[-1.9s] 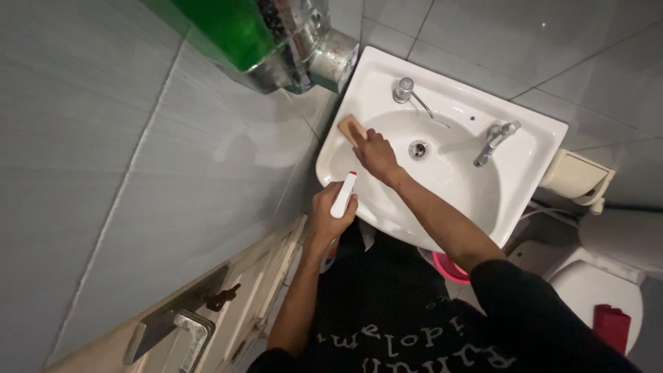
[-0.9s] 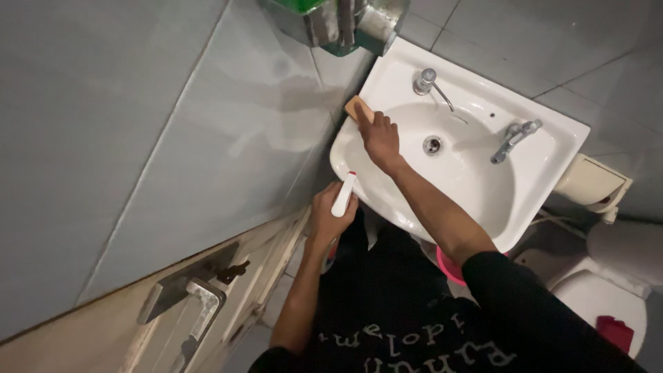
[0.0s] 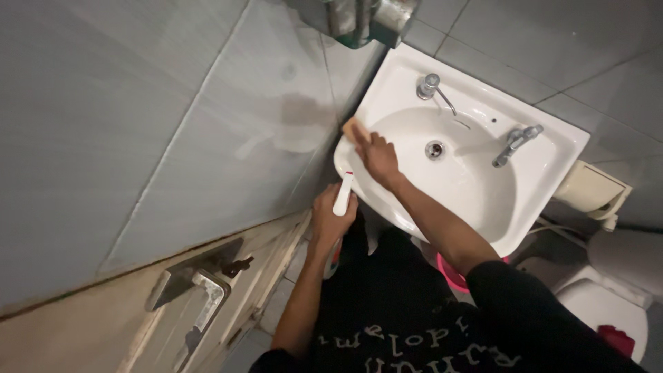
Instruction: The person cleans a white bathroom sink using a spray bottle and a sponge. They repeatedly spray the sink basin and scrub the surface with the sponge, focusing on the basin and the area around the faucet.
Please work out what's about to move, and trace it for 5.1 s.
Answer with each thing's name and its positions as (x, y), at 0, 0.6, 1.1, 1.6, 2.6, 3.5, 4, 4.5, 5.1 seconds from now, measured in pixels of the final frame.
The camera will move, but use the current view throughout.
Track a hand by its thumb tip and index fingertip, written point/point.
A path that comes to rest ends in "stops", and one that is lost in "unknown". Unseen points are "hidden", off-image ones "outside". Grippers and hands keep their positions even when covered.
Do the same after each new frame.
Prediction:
white spray bottle with red nozzle: (342, 200) (350, 191) (358, 191) (381, 185) (380, 178) (359, 170) (360, 174) (360, 173) (362, 168)
orange sponge scrub brush: (357, 133) (401, 163) (413, 173) (426, 174) (415, 135) (371, 127) (376, 117) (392, 95) (397, 88)
left hand: (352, 194)/(348, 191) (359, 183)/(353, 185) (367, 183)/(363, 181) (387, 176)/(381, 168) (390, 168)/(386, 160) (369, 160)/(366, 152) (369, 164)/(366, 155) (370, 163)/(367, 157) (371, 157)/(368, 152)
right hand: (357, 149)/(355, 125) (397, 177)/(404, 153) (411, 188)/(418, 164) (425, 189)/(431, 165) (411, 151)/(421, 125) (374, 147)/(374, 122) (374, 136)/(380, 112) (387, 110)/(393, 87) (386, 101)/(392, 94)

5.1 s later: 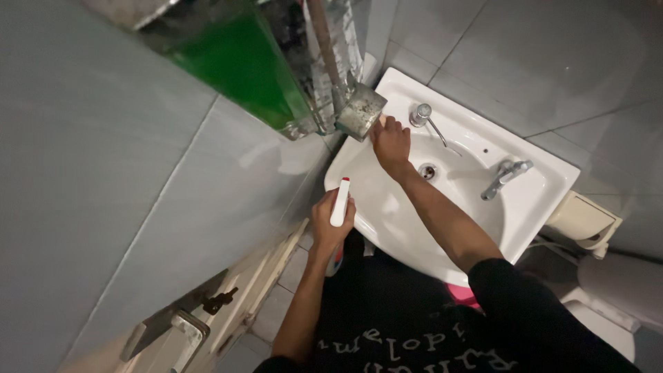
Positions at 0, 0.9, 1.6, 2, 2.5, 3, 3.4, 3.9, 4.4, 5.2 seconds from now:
white spray bottle with red nozzle: (340, 208) (347, 191) (353, 186) (356, 186) (357, 186) (359, 185) (365, 182) (383, 176) (379, 185) (375, 185)
orange sponge scrub brush: (382, 120) (367, 112) (371, 102) (383, 83) (382, 101) (382, 101) (377, 129) (408, 165) (401, 140) (388, 117)
left hand: (349, 198)/(347, 192) (358, 183)/(355, 175) (364, 177)/(361, 171) (367, 176)/(364, 169) (370, 177)/(366, 169) (372, 178)/(370, 170) (376, 174)/(374, 166) (394, 168)/(390, 162) (392, 176)/(389, 168) (388, 177)/(386, 168)
right hand: (370, 132)/(377, 125) (363, 133)/(374, 104) (362, 124)/(376, 93) (372, 103)/(391, 76) (369, 119)/(390, 94) (366, 118)/(388, 94) (367, 147)/(383, 119) (401, 182)/(416, 157) (390, 158)/(404, 132) (381, 138)/(395, 111)

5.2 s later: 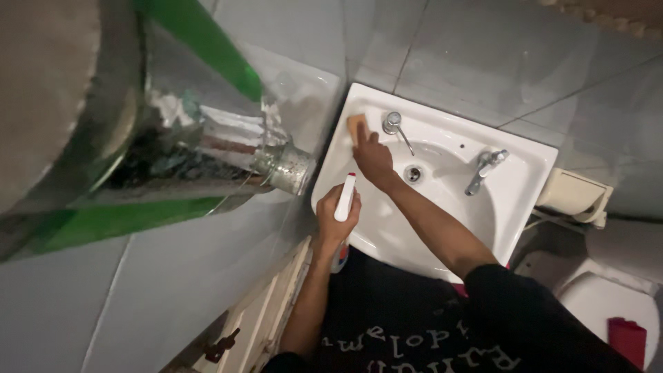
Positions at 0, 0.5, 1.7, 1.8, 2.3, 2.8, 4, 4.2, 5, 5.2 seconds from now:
white spray bottle with red nozzle: (344, 203) (346, 205) (336, 219) (337, 219) (334, 222) (338, 218) (359, 195) (366, 199) stops
orange sponge scrub brush: (358, 131) (360, 131) (346, 154) (357, 153) (340, 166) (364, 162) (402, 210) (410, 210) (437, 164) (438, 141)
left hand: (356, 193)/(353, 185) (358, 197)/(355, 189) (348, 210)/(345, 203) (347, 210)/(345, 203) (345, 214)/(343, 207) (349, 210)/(345, 203) (369, 186)/(364, 186) (376, 193)/(371, 184) stops
right hand: (355, 152)/(364, 124) (355, 153)/(363, 126) (346, 176)/(349, 147) (355, 174)/(360, 145) (343, 187)/(341, 159) (366, 182)/(370, 152) (410, 223)/(407, 212) (414, 225)/(409, 212) (434, 187)/(446, 161) (440, 162)/(453, 135)

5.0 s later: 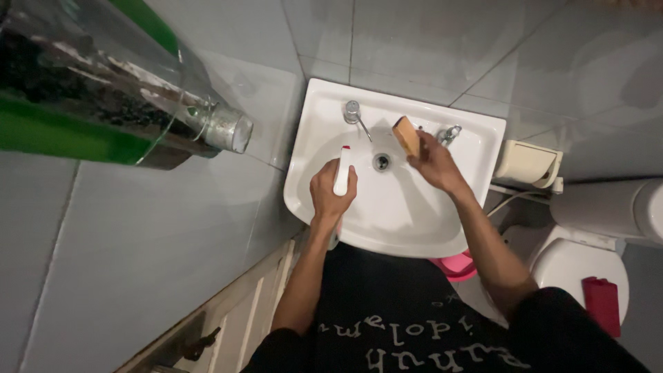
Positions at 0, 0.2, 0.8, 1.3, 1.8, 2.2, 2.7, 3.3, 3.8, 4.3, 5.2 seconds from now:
orange sponge scrub brush: (408, 137) (405, 113) (373, 88) (377, 88) (368, 88) (386, 94) (362, 97) (366, 101) (370, 112) (373, 115) (376, 134)
left hand: (351, 167)/(347, 162) (349, 165)/(345, 164) (349, 159)/(345, 150) (350, 156)/(346, 147) (352, 157)/(348, 148) (352, 158)/(349, 151) (353, 159)/(350, 152) (353, 160)/(351, 154) stops
right hand: (408, 159)/(416, 133) (411, 133)/(418, 106) (392, 107)/(376, 87) (395, 108)/(378, 86) (389, 106)/(370, 85) (404, 110)/(386, 90) (365, 116)/(357, 92) (369, 116)/(360, 96) (377, 130)/(362, 112) (377, 132)/(364, 114) (378, 150)/(367, 134)

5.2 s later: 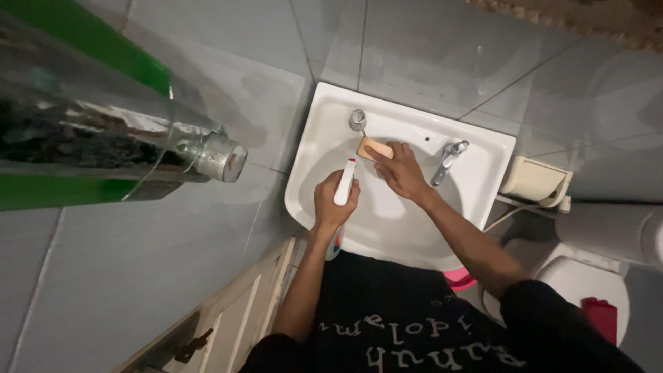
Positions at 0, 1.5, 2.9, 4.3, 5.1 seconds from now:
white spray bottle with red nozzle: (344, 188) (367, 202) (364, 197) (364, 192) (369, 194)
orange sponge scrub brush: (376, 150) (408, 204) (404, 120) (386, 128) (391, 137)
left hand: (354, 180)/(352, 175) (377, 196)/(374, 188) (376, 191)/(376, 182) (377, 185)/(375, 179) (383, 188)/(381, 182)
right hand: (378, 167)/(367, 150) (404, 215)/(415, 194) (420, 135)/(406, 115) (398, 146)/(389, 123) (385, 158)/(394, 131)

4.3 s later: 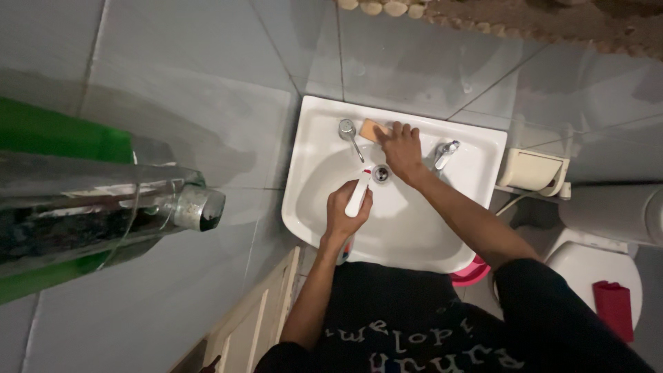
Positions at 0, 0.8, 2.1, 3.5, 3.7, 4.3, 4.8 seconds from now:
white spray bottle with red nozzle: (356, 200) (362, 201) (359, 209) (371, 211) (376, 210) (390, 212) (403, 216)
orange sponge scrub brush: (376, 132) (383, 140) (376, 144) (417, 154) (408, 161) (407, 205) (424, 222)
left hand: (368, 192)/(366, 185) (374, 194)/(372, 188) (373, 203)/(372, 198) (384, 207)/(383, 201) (388, 206)/(387, 201) (404, 205)/(401, 201) (417, 209)/(412, 209)
right hand: (390, 149)/(378, 126) (380, 160)/(386, 134) (364, 168)/(384, 138) (394, 162)/(432, 152) (390, 173)/(422, 156) (406, 220)/(408, 208) (428, 239)/(422, 224)

